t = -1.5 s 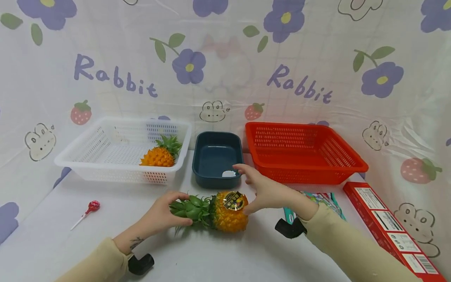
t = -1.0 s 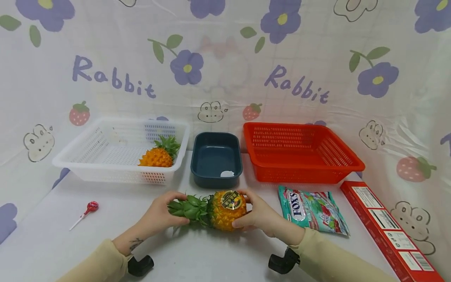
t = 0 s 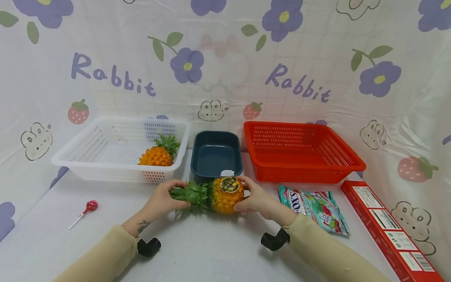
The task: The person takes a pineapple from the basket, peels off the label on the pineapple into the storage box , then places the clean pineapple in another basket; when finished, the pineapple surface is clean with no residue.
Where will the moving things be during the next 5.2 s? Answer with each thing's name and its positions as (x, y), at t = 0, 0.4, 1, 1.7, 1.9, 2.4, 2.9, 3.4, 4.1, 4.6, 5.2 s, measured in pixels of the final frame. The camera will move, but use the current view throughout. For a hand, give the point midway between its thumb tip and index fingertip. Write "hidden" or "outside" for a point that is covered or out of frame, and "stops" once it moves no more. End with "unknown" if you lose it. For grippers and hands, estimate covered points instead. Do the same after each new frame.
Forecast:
round black and gold sticker label: (230, 185) (229, 185) (229, 185) (229, 185) (227, 185) (214, 148) (214, 139) (215, 153) (217, 172) stops
right hand: (237, 187) (239, 173) (236, 175) (235, 176) (234, 176) (223, 146) (222, 143) (216, 150) (226, 148) (257, 139) (312, 157)

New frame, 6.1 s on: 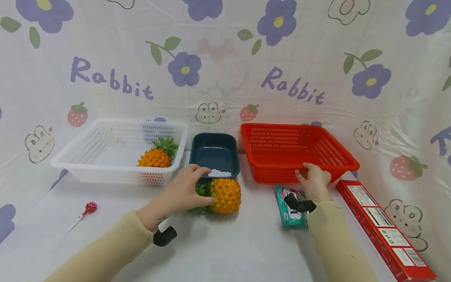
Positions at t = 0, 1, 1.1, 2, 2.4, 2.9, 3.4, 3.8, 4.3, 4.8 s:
large artificial pineapple: (217, 196) (219, 197) (218, 198) (188, 223) (184, 221) (183, 221) (179, 224) (176, 227) (174, 229) (183, 217)
left hand: (218, 182) (236, 191) (235, 193) (198, 222) (211, 205) (206, 205) (201, 213) (198, 218) (196, 222) (201, 208)

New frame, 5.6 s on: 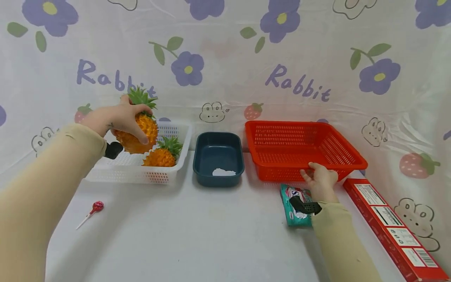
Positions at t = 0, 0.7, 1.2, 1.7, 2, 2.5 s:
large artificial pineapple: (137, 128) (124, 136) (127, 145) (127, 155) stops
left hand: (163, 129) (148, 137) (151, 146) (158, 127) (153, 115) (137, 158)

